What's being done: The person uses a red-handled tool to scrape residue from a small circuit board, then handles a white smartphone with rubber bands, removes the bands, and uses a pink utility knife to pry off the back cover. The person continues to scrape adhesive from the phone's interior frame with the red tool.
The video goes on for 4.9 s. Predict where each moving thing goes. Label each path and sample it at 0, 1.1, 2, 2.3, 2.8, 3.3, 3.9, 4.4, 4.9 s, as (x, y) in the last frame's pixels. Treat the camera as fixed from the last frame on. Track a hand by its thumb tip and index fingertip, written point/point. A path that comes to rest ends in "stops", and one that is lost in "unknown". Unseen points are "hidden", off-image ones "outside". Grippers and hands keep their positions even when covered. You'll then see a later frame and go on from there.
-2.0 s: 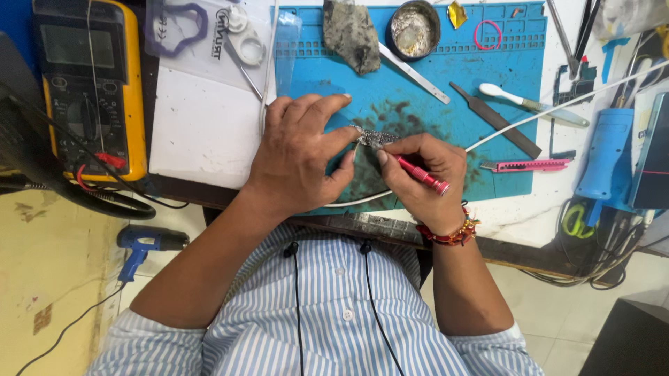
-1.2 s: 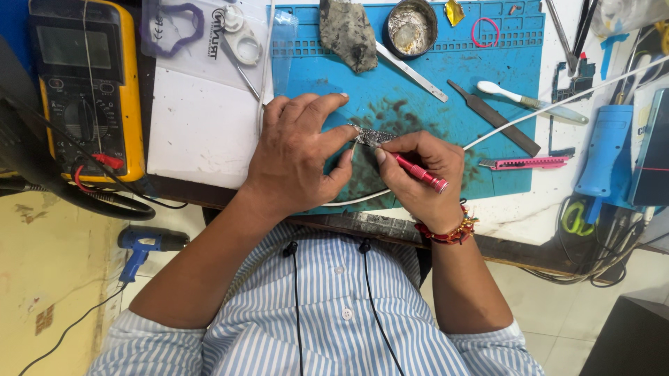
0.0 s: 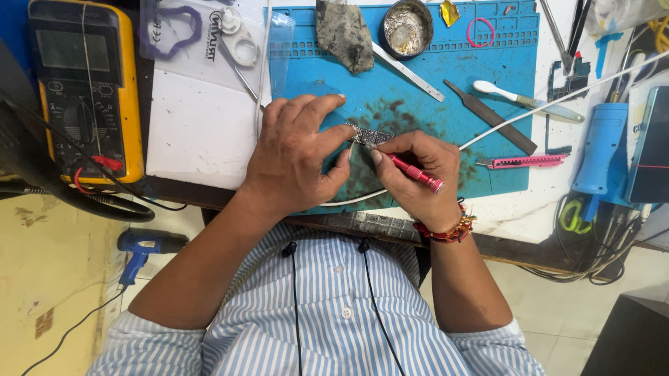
left hand: (346, 155)/(346, 131) (346, 156)/(346, 132) (361, 169)/(351, 142) (352, 163)/(350, 140) stops

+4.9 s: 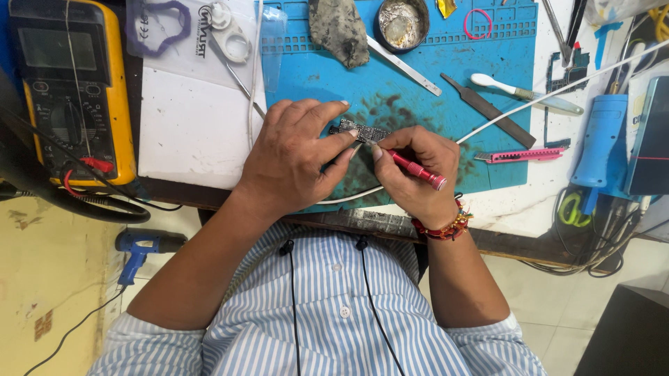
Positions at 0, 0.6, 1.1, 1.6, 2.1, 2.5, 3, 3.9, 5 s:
red precision screwdriver: (410, 166) (410, 167) (410, 168) (408, 168) (410, 166) (411, 167) (411, 169) (409, 164) (450, 148)
left hand: (348, 157)/(347, 136) (347, 152)/(346, 128) (290, 24)/outside unknown
right hand: (378, 149)/(385, 147) (378, 148)/(385, 147) (375, 148)/(383, 147) (375, 149)/(382, 147) (378, 150)/(386, 147) (377, 151)/(385, 148) (375, 153)/(382, 149) (378, 150)/(384, 145) (427, 137)/(419, 146)

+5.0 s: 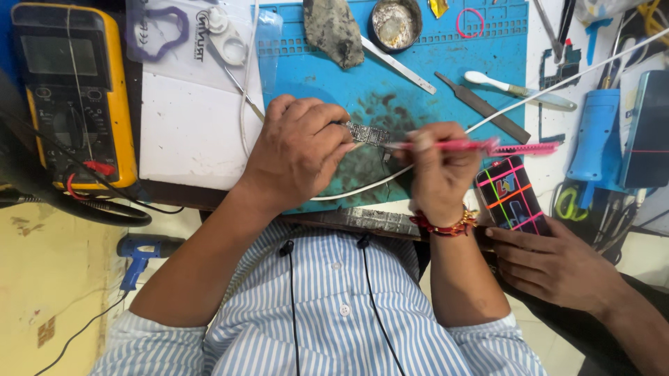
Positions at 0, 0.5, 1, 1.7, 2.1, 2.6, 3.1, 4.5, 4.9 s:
red precision screwdriver: (444, 145) (481, 61) stops
small circuit board: (366, 134) (363, 139) (354, 121) (333, 79) stops
white smartphone: (512, 201) (508, 202) (505, 203) (414, 151) (342, 148) (340, 153) (346, 154) (356, 147) (411, 190)
pink utility knife: (520, 149) (501, 138) (518, 155) stops
green rubber band: hidden hidden hidden hidden (361, 119) (358, 128) (364, 125) hidden (422, 162)
orange rubber band: (509, 196) (508, 194) (507, 191) (409, 151) (344, 127) (340, 128) (346, 129) hidden (408, 194)
pink rubber band: hidden hidden hidden hidden (339, 145) (340, 152) (345, 157) (487, 97) (487, 97)
pink rubber band: (502, 175) (500, 174) (498, 174) (407, 129) (333, 93) (325, 98) (334, 97) hidden (439, 180)
left hand: (350, 149)/(343, 141) (344, 155)/(348, 118) (338, 137)/(337, 120) (401, 192)/(405, 118) (296, 118)/(381, 108) (293, 124)/(373, 108) (299, 121)/(382, 112) (395, 206)/(347, 115) (427, 255)/(415, 149)
right hand: (423, 135)/(415, 144) (488, 149)/(514, 125) (490, 200)/(538, 175) (445, 177)/(449, 166) (329, 225)/(354, 206) (336, 230)/(364, 220) (344, 227)/(371, 227) (390, 189)/(383, 196) (533, 187)/(489, 217)

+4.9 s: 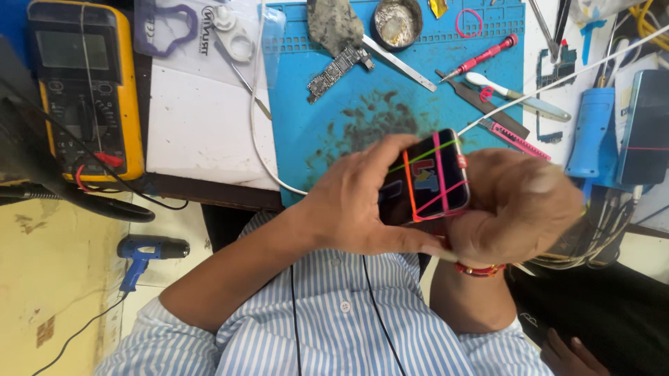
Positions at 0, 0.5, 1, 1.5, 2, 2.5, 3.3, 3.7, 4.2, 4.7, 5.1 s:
white smartphone: (413, 182) (403, 186) (365, 163) (363, 140) (352, 137) (322, 111) (392, 183) (384, 191) (383, 175) (292, 93) (343, 108)
green rubber band: (423, 157) (403, 164) (388, 158) (380, 120) (367, 121) (337, 63) (418, 179) (428, 184) (432, 138) (435, 87) (435, 87)
orange rubber band: (410, 186) (412, 180) (384, 134) (365, 105) (348, 101) (328, 72) (414, 162) (421, 172) (423, 118) (426, 53) (426, 53)
pink rubber band: hidden hidden (354, 186) (348, 170) hidden hidden (483, 102) stops
pink rubber band: (440, 172) (431, 171) (393, 117) (362, 85) (341, 83) (310, 48) (428, 154) (430, 164) (426, 132) (421, 97) (421, 97)
left hand: (428, 247)/(416, 144) (399, 231)/(393, 166) (368, 168)/(412, 161) (333, 106)/(392, 101) (315, 103)/(378, 95) (291, 68)/(362, 66) (384, 210)/(381, 211) (382, 217)/(383, 223) (383, 199)/(391, 201) (248, 85)/(340, 83) (325, 102)/(335, 95)
right hand: (532, 178)/(489, 210) (623, 126)/(576, 151) (477, 113)/(457, 124) (310, 239)/(357, 161) (326, 220)/(374, 213) (445, 98)/(463, 114) (418, 103)/(404, 140) (400, 126)/(404, 140) (441, 97)/(448, 135) (416, 126)/(433, 112) (355, 201)/(391, 152)

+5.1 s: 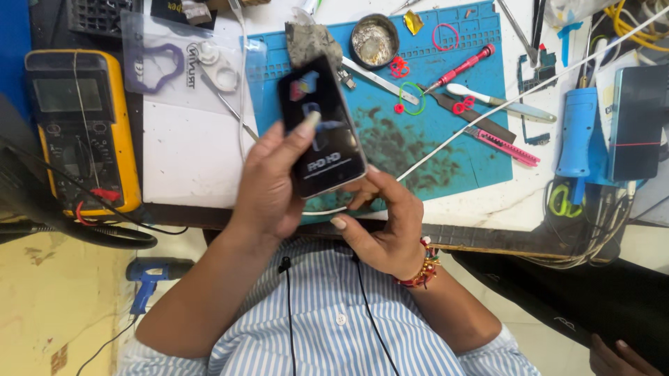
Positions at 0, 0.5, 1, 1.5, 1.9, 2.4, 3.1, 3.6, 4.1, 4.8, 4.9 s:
white smartphone: (322, 127) (339, 133) (334, 122) (330, 124) (329, 123) (328, 123) (326, 123) (333, 125) (335, 127) (341, 130) (345, 136)
charging cable with white plug: (631, 188) (631, 188) (631, 188) (626, 193) (625, 193) hidden hidden (391, 200) (388, 201) (380, 205) (379, 206)
left hand: (304, 123)/(314, 115) (328, 132)/(340, 117) (347, 147)/(333, 104) (343, 148)/(330, 104) (342, 146)/(331, 106) (340, 147)/(330, 106) (337, 149)/(323, 102) (355, 162)/(334, 119) (356, 166)/(335, 121) (360, 171)/(348, 130) (358, 170)/(352, 137)
right hand: (341, 214)/(369, 166) (357, 213)/(384, 169) (509, 182)/(522, 172) (613, 200)/(634, 198) (613, 205)/(622, 203) (615, 199)/(623, 193) (530, 203)/(530, 199) (390, 210)/(389, 192) (388, 208)/(386, 196) (379, 206)/(398, 171) (378, 203)/(385, 173)

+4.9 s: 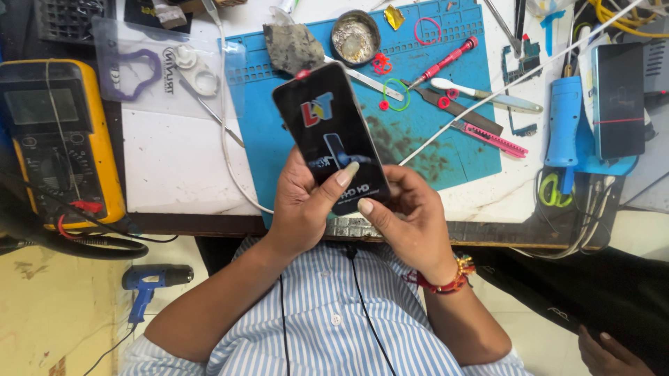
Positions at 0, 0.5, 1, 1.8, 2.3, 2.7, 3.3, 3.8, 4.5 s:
white smartphone: (331, 139) (348, 139) (347, 137) (347, 138) (346, 139) (342, 148) (343, 156) (334, 143) (322, 130)
charging cable with white plug: (368, 208) (362, 211) (362, 210) (361, 211) (360, 212) (338, 217) (338, 222) (342, 213) (348, 206)
left hand: (345, 173)/(338, 139) (342, 161)/(353, 143) (308, 145)/(345, 135) (297, 144)/(346, 133) (293, 142)/(348, 135) (279, 134)/(343, 127) (273, 136)/(346, 127) (267, 134)/(335, 122) (304, 139)/(312, 110)
right hand: (369, 204)/(374, 173) (374, 186)/(368, 167) (373, 186)/(369, 167) (372, 185)/(368, 165) (374, 187)/(369, 169) (384, 202)/(368, 181) (386, 208)/(363, 190) (402, 181)/(379, 178) (351, 209)/(355, 212)

